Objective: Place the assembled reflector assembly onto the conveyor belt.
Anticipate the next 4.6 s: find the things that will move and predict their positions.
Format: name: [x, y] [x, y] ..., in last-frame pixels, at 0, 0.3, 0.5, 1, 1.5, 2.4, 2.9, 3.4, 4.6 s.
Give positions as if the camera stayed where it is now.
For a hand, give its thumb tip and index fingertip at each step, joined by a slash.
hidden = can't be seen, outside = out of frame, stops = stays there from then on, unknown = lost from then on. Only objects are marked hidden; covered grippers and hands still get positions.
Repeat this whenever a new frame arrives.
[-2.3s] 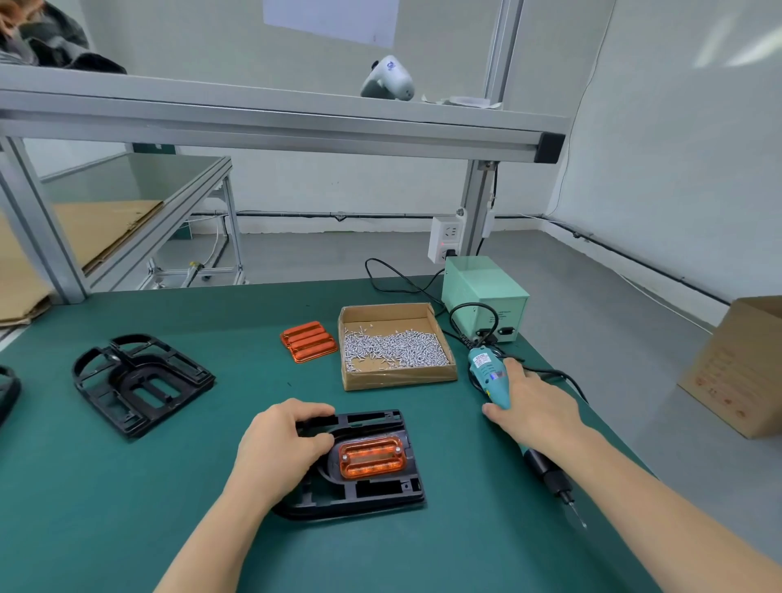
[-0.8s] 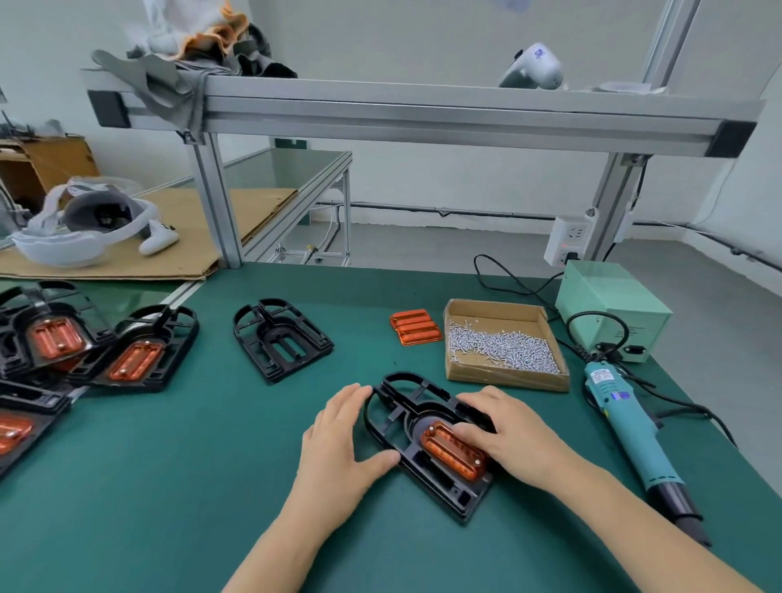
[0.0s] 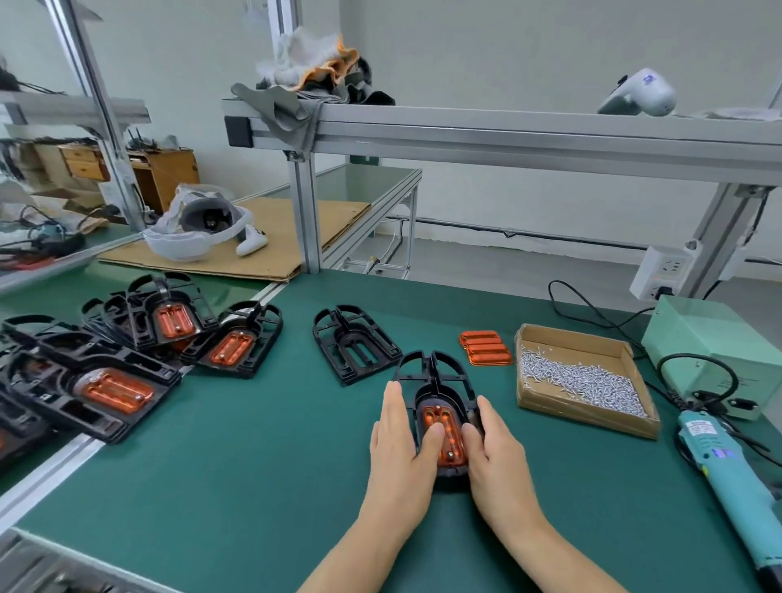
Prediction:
black base with fitted orange reflector: [440, 419] [405, 398] [357, 392] [215, 349] [152, 307] [136, 316] [147, 321] [170, 329] [171, 333]
left hand: [433, 420]/[394, 373] [386, 413]/[351, 360] [336, 406]/[293, 356] [181, 361]/[124, 324] [118, 321]/[64, 287] [118, 316]/[55, 293] [128, 315]/[73, 294] [161, 323]/[128, 308] [322, 341]/[308, 308]
right hand: [467, 422]/[476, 390] [430, 396]/[436, 364] [379, 384]/[384, 352] [230, 334]/[236, 305] [186, 307]/[177, 283] [160, 310]/[151, 286] [156, 315]/[152, 289] [175, 320]/[178, 290] [363, 320]/[369, 302]

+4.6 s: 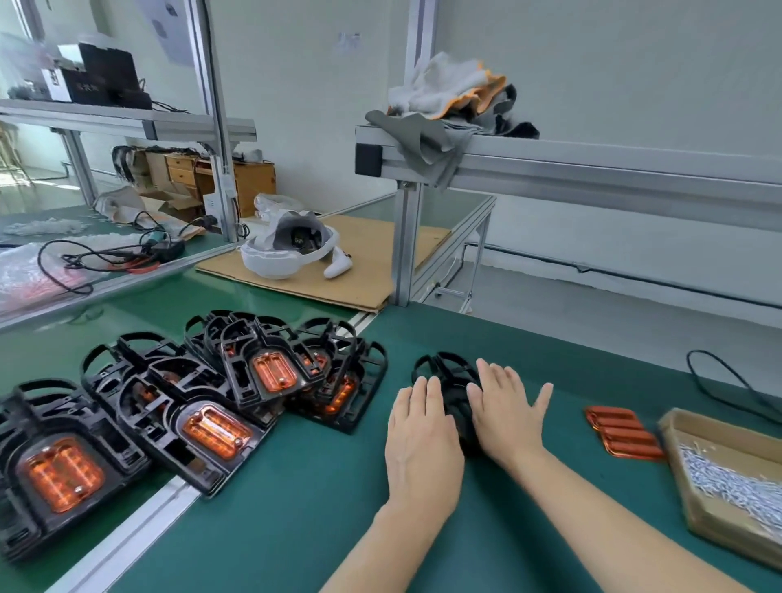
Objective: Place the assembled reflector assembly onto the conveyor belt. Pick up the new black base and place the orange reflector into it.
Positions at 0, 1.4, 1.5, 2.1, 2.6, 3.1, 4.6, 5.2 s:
black plastic base: [455, 394] [562, 420] [587, 432] [667, 558] outside outside outside outside
orange reflector: [631, 444] [631, 444] [631, 444] [631, 444] [631, 444] [631, 444] [635, 447] [673, 512]
left hand: [443, 406]/[427, 363] [552, 448]/[512, 400] [577, 459]/[536, 408] [613, 484]/[570, 434] [597, 531]/[587, 493] [642, 469]/[637, 443] [654, 474]/[659, 441] [688, 543]/[718, 538]
right hand: [480, 380]/[484, 357] [609, 454]/[615, 414] [638, 470]/[643, 428] outside/[738, 529] outside/[709, 548] [740, 589]/[695, 545] [738, 590]/[697, 543] [743, 581]/[716, 539]

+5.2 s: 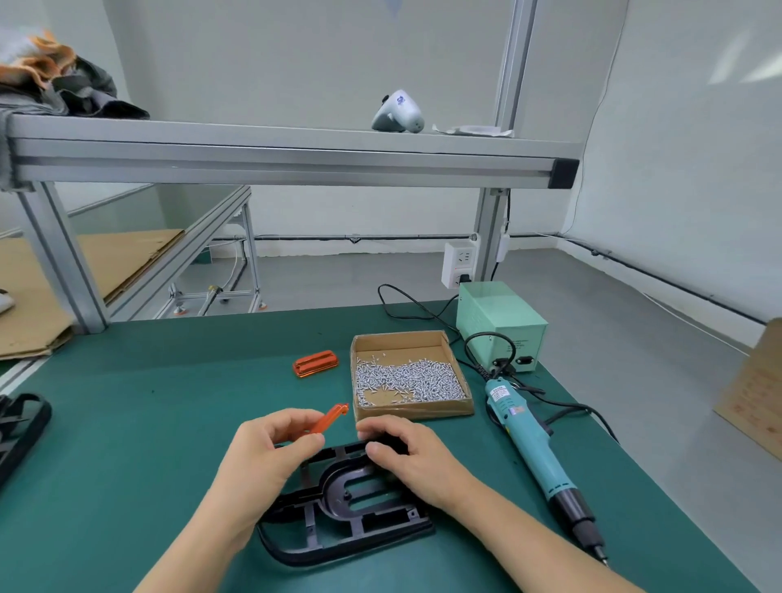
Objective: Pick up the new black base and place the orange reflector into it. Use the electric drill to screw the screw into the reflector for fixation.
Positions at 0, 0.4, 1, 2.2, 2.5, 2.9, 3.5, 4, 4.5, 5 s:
orange reflector: [326, 421] [349, 431] [349, 436] [368, 430] [377, 452] [372, 473] [372, 492] stops
left hand: [322, 440]/[332, 426] [337, 446]/[356, 433] [325, 455]/[333, 414] [366, 443]/[376, 413] [370, 446]/[399, 432] [341, 461]/[358, 433] [355, 483]/[370, 456] [356, 479]/[371, 469] [346, 477]/[367, 467] [345, 477]/[366, 473]
right hand: [369, 444]/[355, 424] [350, 430]/[340, 419] [370, 440]/[358, 431] [364, 453]/[372, 451] [390, 424]/[386, 425] [391, 451]/[395, 462] [384, 467]/[396, 470] [394, 459]/[400, 469] [501, 430]/[522, 388] [518, 457]/[533, 412]

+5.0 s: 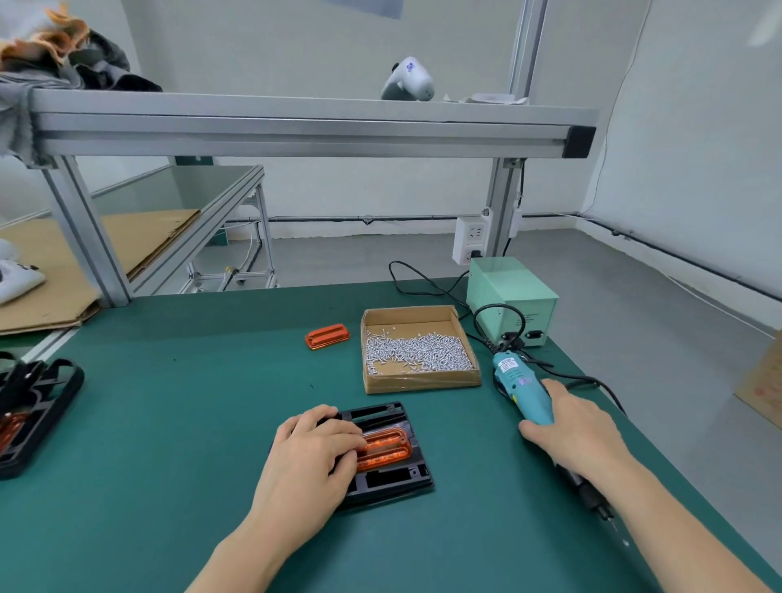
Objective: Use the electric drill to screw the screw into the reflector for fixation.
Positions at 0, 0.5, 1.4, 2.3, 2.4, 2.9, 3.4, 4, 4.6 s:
teal electric screwdriver: [544, 419] [534, 373] [573, 301] [579, 305] [581, 305] [573, 300] [540, 294] [530, 296] [520, 296]
small silver screw: hidden hidden hidden hidden hidden [402, 350] [390, 364] [387, 372] [387, 391]
left hand: [355, 437]/[375, 435] [355, 441]/[377, 437] [378, 362]/[392, 357] [417, 359]/[424, 364] [420, 352]/[425, 361] [402, 357]/[406, 350] [390, 367]/[393, 371] [387, 378]/[393, 378] [368, 398]/[369, 376]
right hand: [524, 424]/[540, 383] [490, 388]/[493, 361] [516, 297]/[537, 289] [525, 302]/[544, 300] [528, 303]/[545, 300] [546, 286]/[563, 286] [530, 271]/[546, 271] [517, 276]/[528, 266] [491, 289]/[506, 278]

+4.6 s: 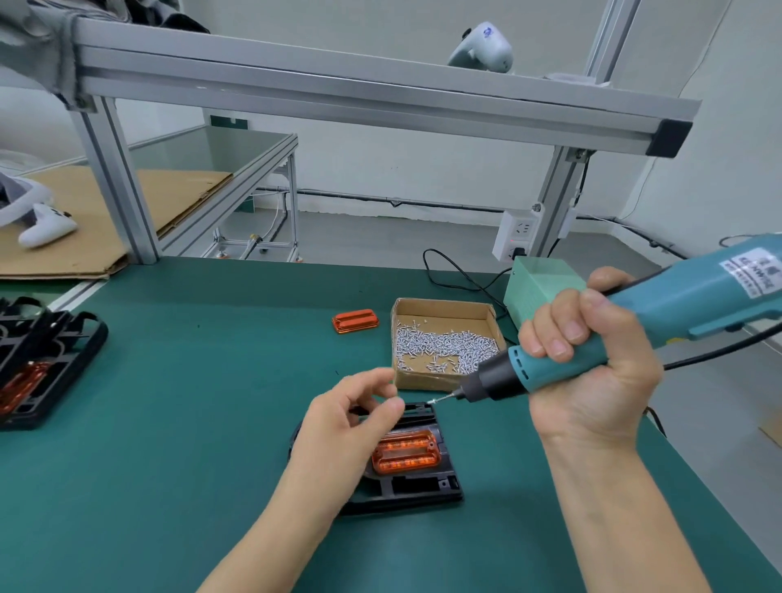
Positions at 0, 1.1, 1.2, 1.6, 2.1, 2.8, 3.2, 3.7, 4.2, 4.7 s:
teal electric screwdriver: [635, 320] [505, 317] [499, 314] [489, 311] [468, 313] [472, 319] [471, 318] [471, 320] [468, 305] [662, 356]
small silver screw: [433, 401] [428, 443] [428, 443] [426, 442] hidden hidden [426, 448] [427, 447] hidden hidden
left hand: [404, 401]/[408, 378] [422, 492]/[440, 442] stops
right hand: [571, 301]/[595, 291] [449, 328]/[459, 315] [444, 327]/[454, 314] [433, 328]/[442, 314] [417, 333]/[422, 320] [419, 348]/[429, 335] [415, 351]/[429, 340] [420, 357]/[422, 335] [417, 338]/[421, 321] [592, 327]/[618, 323]

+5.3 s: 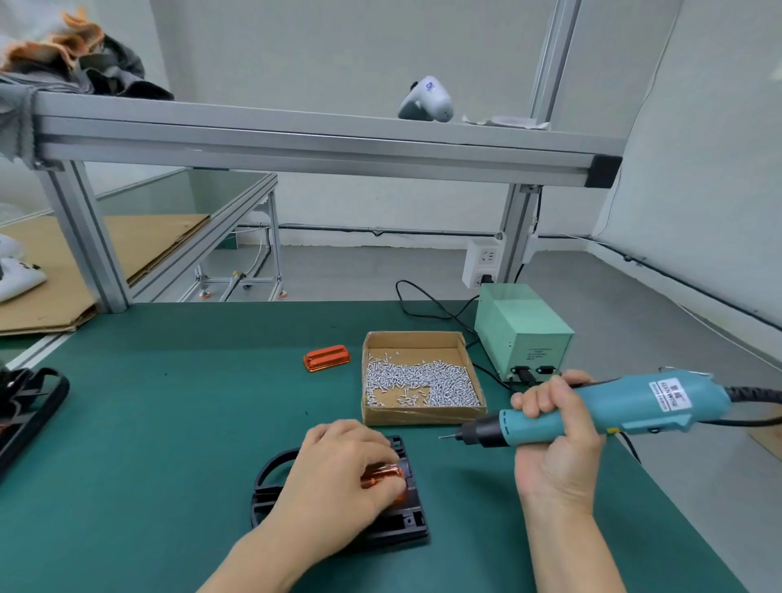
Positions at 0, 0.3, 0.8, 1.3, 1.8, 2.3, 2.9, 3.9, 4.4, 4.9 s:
teal electric screwdriver: [599, 410] [597, 412] [601, 415] [594, 415] [588, 414] [586, 414] [563, 410] [558, 436] [595, 432] [573, 421]
small silver screw: hidden hidden hidden hidden hidden [421, 374] [349, 441] [356, 476] [369, 477] [367, 470]
left hand: [411, 473]/[410, 451] [420, 399]/[428, 400] [436, 400]/[443, 394] [436, 400]/[441, 399] [416, 393]/[421, 400] [413, 378]/[422, 382] [346, 450]/[356, 445] [360, 488]/[369, 473] [365, 492]/[378, 481] [368, 484]/[377, 475]
right hand: [545, 380]/[567, 380] [546, 383]/[566, 382] [551, 387]/[574, 384] [541, 386]/[562, 383] [538, 388]/[556, 383] [536, 389]/[555, 384] [519, 384]/[538, 379] [543, 399]/[561, 394] [534, 401]/[559, 392] [514, 391]/[535, 380]

